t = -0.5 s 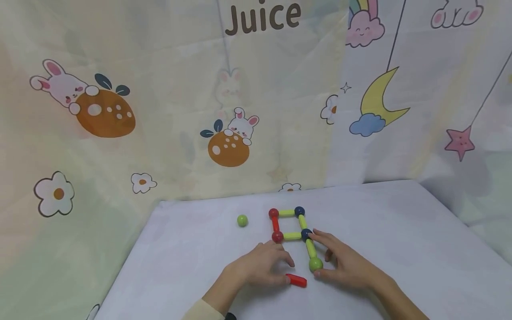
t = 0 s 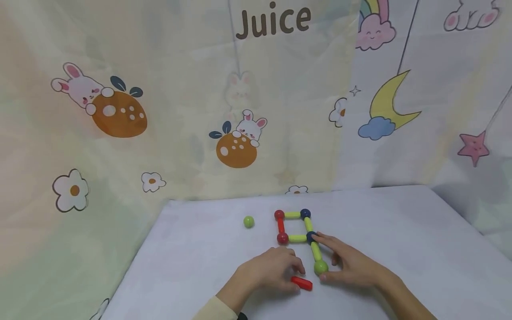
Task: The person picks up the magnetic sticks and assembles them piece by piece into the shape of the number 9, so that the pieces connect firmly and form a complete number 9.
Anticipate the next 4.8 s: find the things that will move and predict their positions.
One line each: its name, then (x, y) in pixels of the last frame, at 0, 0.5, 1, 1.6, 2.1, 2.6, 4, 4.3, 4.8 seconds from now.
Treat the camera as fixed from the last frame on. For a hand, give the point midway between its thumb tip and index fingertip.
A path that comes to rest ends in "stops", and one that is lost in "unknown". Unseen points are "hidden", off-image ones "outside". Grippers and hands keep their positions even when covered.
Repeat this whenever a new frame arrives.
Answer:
red magnetic stick: (302, 283) (296, 281) (294, 276) (293, 270) (298, 267) (298, 265) stops
left hand: (303, 287) (294, 285) (292, 282) (291, 276) (297, 272) (296, 270) (264, 233) (258, 223) (255, 222)
right hand: (317, 258) (312, 256) (311, 257) (311, 257) (311, 257) (311, 258) (299, 272) stops

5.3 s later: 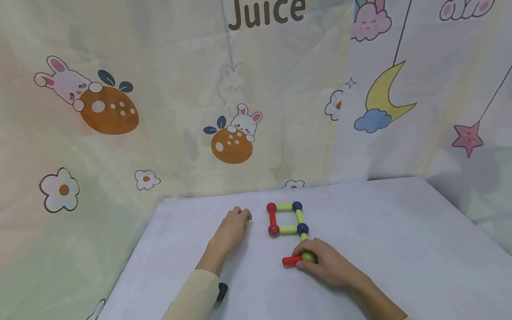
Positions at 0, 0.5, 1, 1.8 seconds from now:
green magnetic ball: (246, 222) (249, 232) (263, 251) (276, 257)
left hand: (249, 224) (253, 235) (268, 252) (281, 259)

